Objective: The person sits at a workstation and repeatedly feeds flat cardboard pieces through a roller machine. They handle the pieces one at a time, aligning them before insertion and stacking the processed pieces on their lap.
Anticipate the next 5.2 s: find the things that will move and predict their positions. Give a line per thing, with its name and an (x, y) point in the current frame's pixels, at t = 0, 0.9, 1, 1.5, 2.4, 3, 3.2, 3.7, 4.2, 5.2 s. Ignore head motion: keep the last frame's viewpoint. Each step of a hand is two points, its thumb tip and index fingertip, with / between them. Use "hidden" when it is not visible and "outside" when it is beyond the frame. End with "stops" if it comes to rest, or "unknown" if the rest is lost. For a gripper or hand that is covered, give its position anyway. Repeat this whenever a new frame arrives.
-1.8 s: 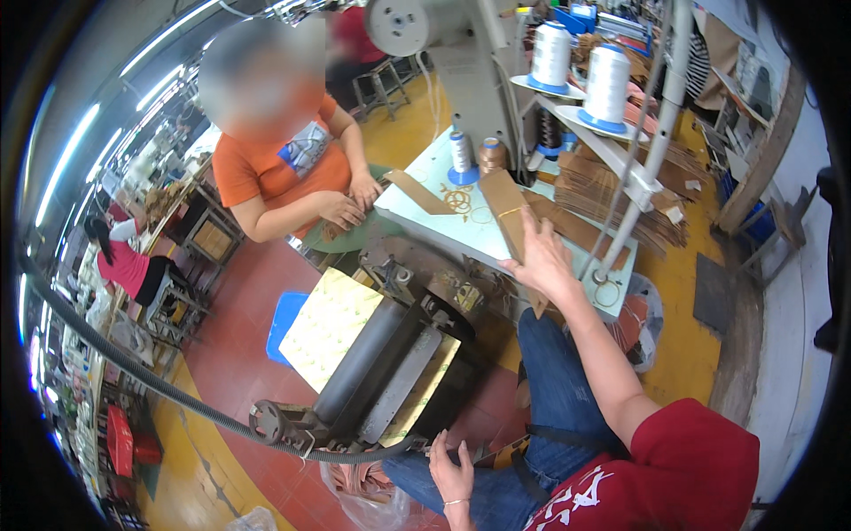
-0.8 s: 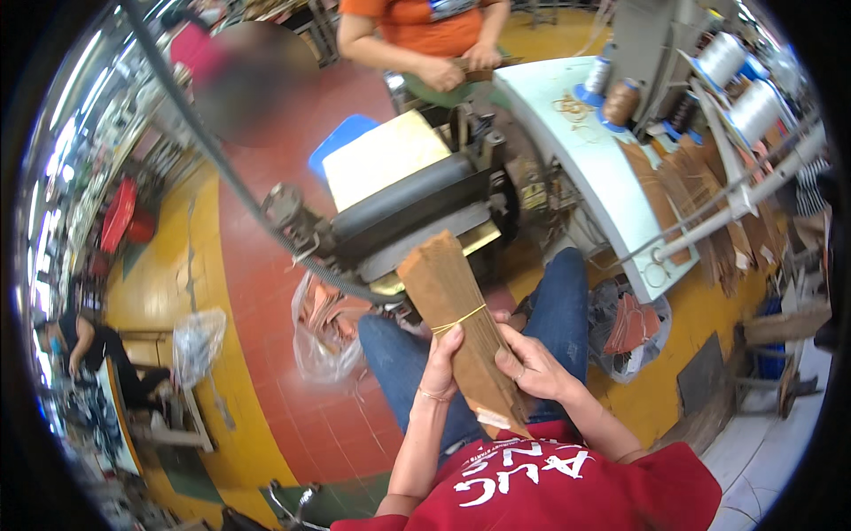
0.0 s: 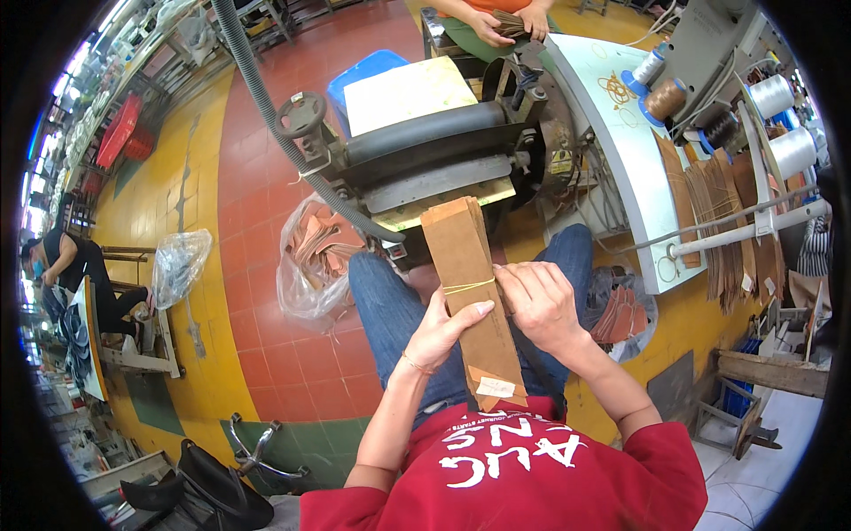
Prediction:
stack of brown cardboard strips: (473, 300) (438, 371) (429, 359) (419, 328) (446, 277) (499, 280) (501, 283) (440, 287) (417, 287) (412, 296)
yellow rubber band: (469, 285) (631, 126) (627, 103) (625, 95) hidden hidden hidden hidden hidden hidden
left hand: (486, 301)/(484, 280) (437, 383)/(453, 357) (427, 371)/(443, 349) (410, 340)/(423, 305) (426, 289)/(433, 250) (495, 320)/(484, 276) (460, 296)/(452, 267) (449, 301)/(455, 267) (427, 293)/(426, 272) (389, 284)/(422, 259)
right hand: (510, 292)/(504, 266) (641, 136)/(637, 141) (628, 110)/(627, 112) (632, 95)/(633, 97) (633, 117)/(623, 100) (516, 313)/(488, 282) (517, 305)/(484, 283) (469, 347)/(471, 307) (458, 328)/(465, 294) (496, 194)/(483, 202)

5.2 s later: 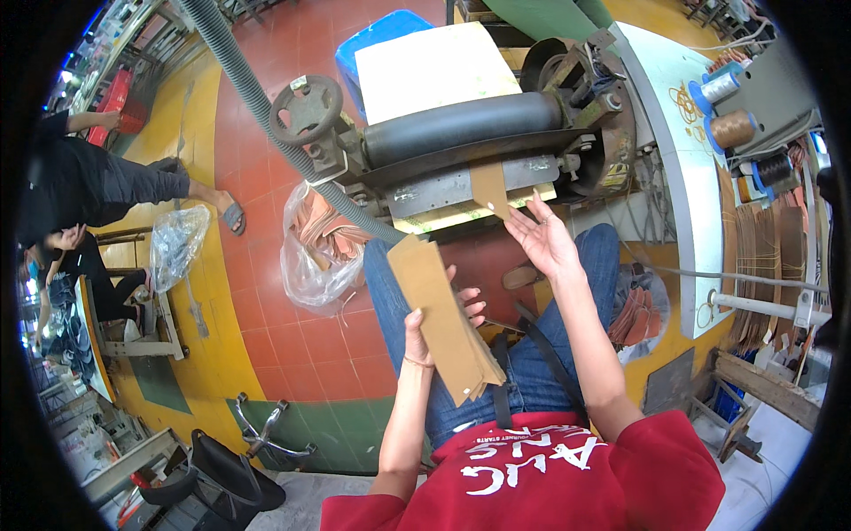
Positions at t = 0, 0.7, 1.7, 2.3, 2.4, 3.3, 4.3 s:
stack of brown cardboard strips: (441, 319) (452, 290) (449, 303) (453, 286) (451, 286) (450, 284) (447, 296)
brown cardboard strip: (488, 186) (452, 75) (452, 75) (452, 75) (452, 75) (452, 75) hidden
brown cardboard strip: hidden hidden (489, 192) (428, 63) stops
brown cardboard strip: hidden hidden hidden hidden hidden (495, 266) (480, 71)
left hand: (418, 310)/(452, 272) (452, 287)/(461, 271) (442, 297)/(453, 265) (460, 287)/(457, 269) (461, 287)/(458, 269) (452, 287)/(462, 269) (439, 296)/(445, 277)
right hand: (539, 200)/(520, 203) (478, 320)/(490, 299) (527, 212)/(521, 212) (482, 310)/(493, 292) (481, 313)/(493, 293) (511, 285)/(517, 273) (467, 322)/(479, 293)

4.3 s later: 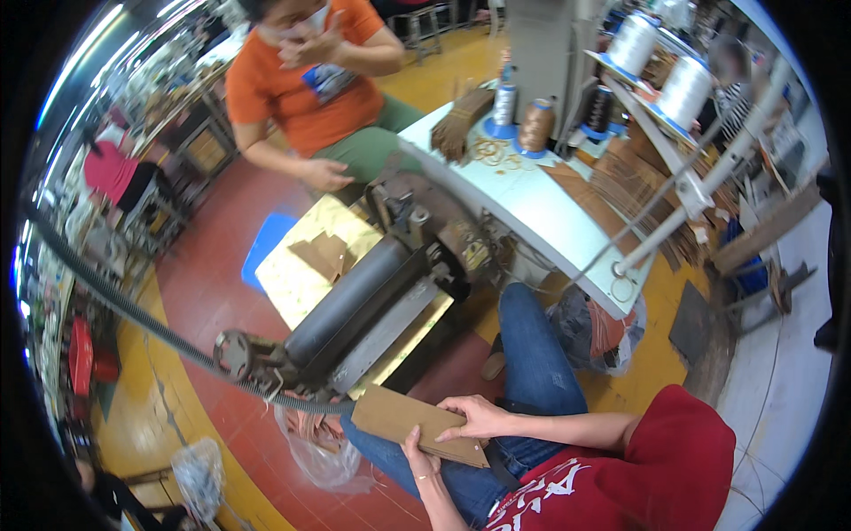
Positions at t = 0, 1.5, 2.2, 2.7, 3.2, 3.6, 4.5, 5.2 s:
stack of brown cardboard strips: (418, 425) (416, 430) (420, 433) (427, 420) (430, 437) (427, 425) (424, 432) (405, 413)
brown cardboard strip: hidden hidden (414, 337) (331, 261) hidden hidden hidden hidden
brown cardboard strip: hidden hidden hidden hidden (419, 318) (357, 242) stops
left hand: (413, 429)/(411, 412) (418, 428)/(408, 407) (407, 434)/(407, 405) (432, 421)/(419, 407) (424, 435)/(415, 407) (424, 418)/(414, 401) (414, 430)/(411, 402) (409, 400)/(400, 387)
right hand: (441, 435)/(439, 409) (448, 432)/(446, 415) (427, 320)/(430, 314) (462, 420)/(459, 400) (427, 314)/(429, 310) (457, 427)/(454, 412) (438, 340)/(443, 350) (444, 390)/(447, 379)

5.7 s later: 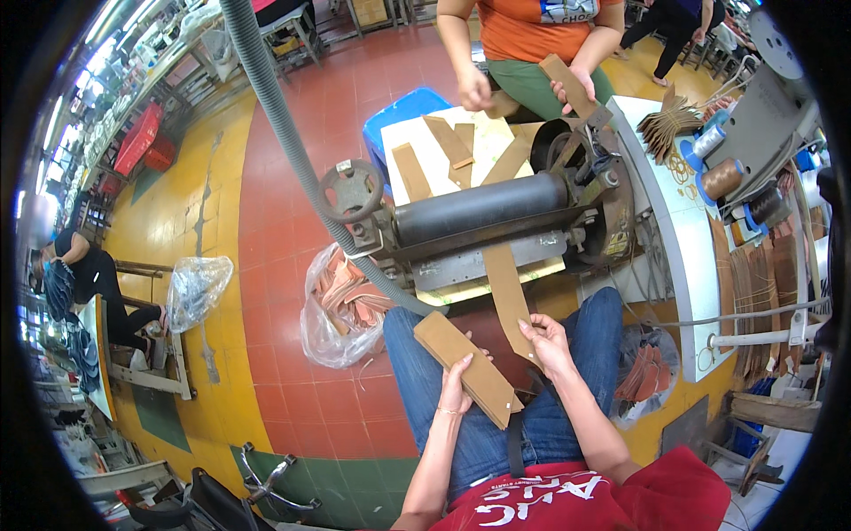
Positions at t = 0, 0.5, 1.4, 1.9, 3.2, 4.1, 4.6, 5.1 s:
brown cardboard strip: (507, 297) (462, 170) (462, 170) (462, 170) hidden hidden hidden hidden
brown cardboard strip: hidden hidden (477, 340) (520, 276) (461, 162) hidden hidden hidden
brown cardboard strip: hidden hidden hidden hidden (479, 296) (455, 171) stops
brown cardboard strip: hidden hidden hidden hidden hidden hidden (488, 325) (510, 257)
right hand: (520, 320)/(522, 317) (513, 332)/(510, 332) (509, 349)/(514, 347) (537, 277)/(539, 275) (528, 320)/(523, 318) (517, 325)/(514, 321) (510, 346)/(513, 345) (534, 268)/(534, 269)

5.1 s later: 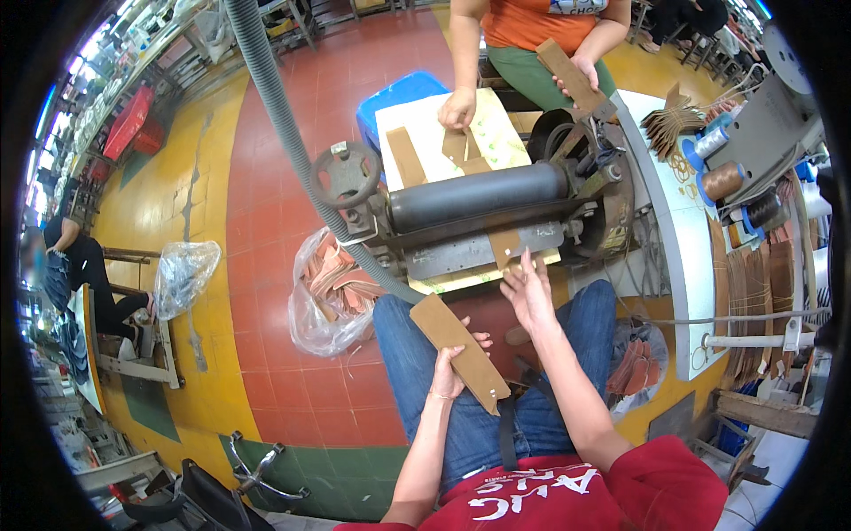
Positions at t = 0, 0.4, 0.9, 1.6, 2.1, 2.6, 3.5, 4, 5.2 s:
brown cardboard strip: (505, 247) (469, 149) (469, 149) hidden hidden hidden hidden hidden hidden
brown cardboard strip: hidden hidden (510, 279) (488, 155) (488, 155) (488, 155) hidden hidden hidden
brown cardboard strip: hidden hidden hidden hidden (492, 325) (512, 323) (502, 247) (460, 156) hidden
left hand: (460, 344)/(468, 319) (465, 337)/(464, 317) (457, 334)/(465, 318) (459, 335)/(464, 318) (454, 331)/(464, 319) (449, 330)/(467, 319) (450, 332)/(469, 321) (463, 334)/(471, 322) (467, 336)/(479, 317)
right hand: (530, 258)/(528, 259) (490, 371)/(490, 363) (526, 308)/(520, 311) (489, 364)/(488, 357) (514, 346)/(519, 341) (540, 339)/(538, 336) (519, 278)/(511, 275) (488, 380)/(495, 370) (529, 293)/(530, 289)

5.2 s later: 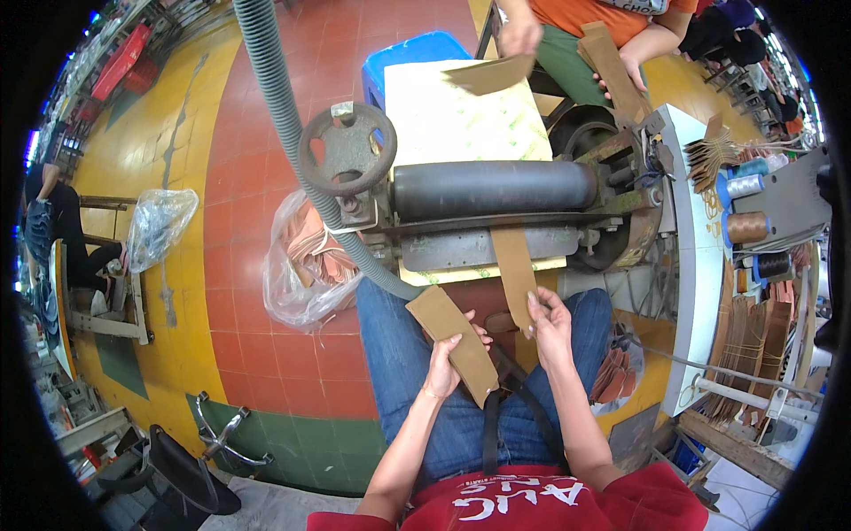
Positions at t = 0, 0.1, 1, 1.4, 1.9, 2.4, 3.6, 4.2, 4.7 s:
brown cardboard strip: (515, 272) (513, 255) (481, 126) (481, 126) hidden hidden hidden hidden hidden
brown cardboard strip: hidden hidden hidden (492, 323) (509, 255) (489, 124) hidden hidden hidden
brown cardboard strip: hidden hidden hidden hidden hidden hidden (524, 266) (496, 125) (496, 125)
left hand: (458, 335)/(472, 314) (457, 335)/(472, 314) (456, 320)/(471, 309) (449, 324)/(470, 311) (436, 331)/(463, 319) (452, 327)/(469, 319) (447, 328)/(470, 317) (457, 329)/(464, 320) (452, 333)/(469, 314)
right hand: (530, 298)/(531, 292) (531, 285)/(534, 275) (475, 369)/(489, 346) (510, 346)/(514, 339) (540, 265)/(541, 260) (474, 360)/(480, 339) (528, 300)/(521, 292) (501, 369)/(505, 357) (542, 278)/(535, 270)

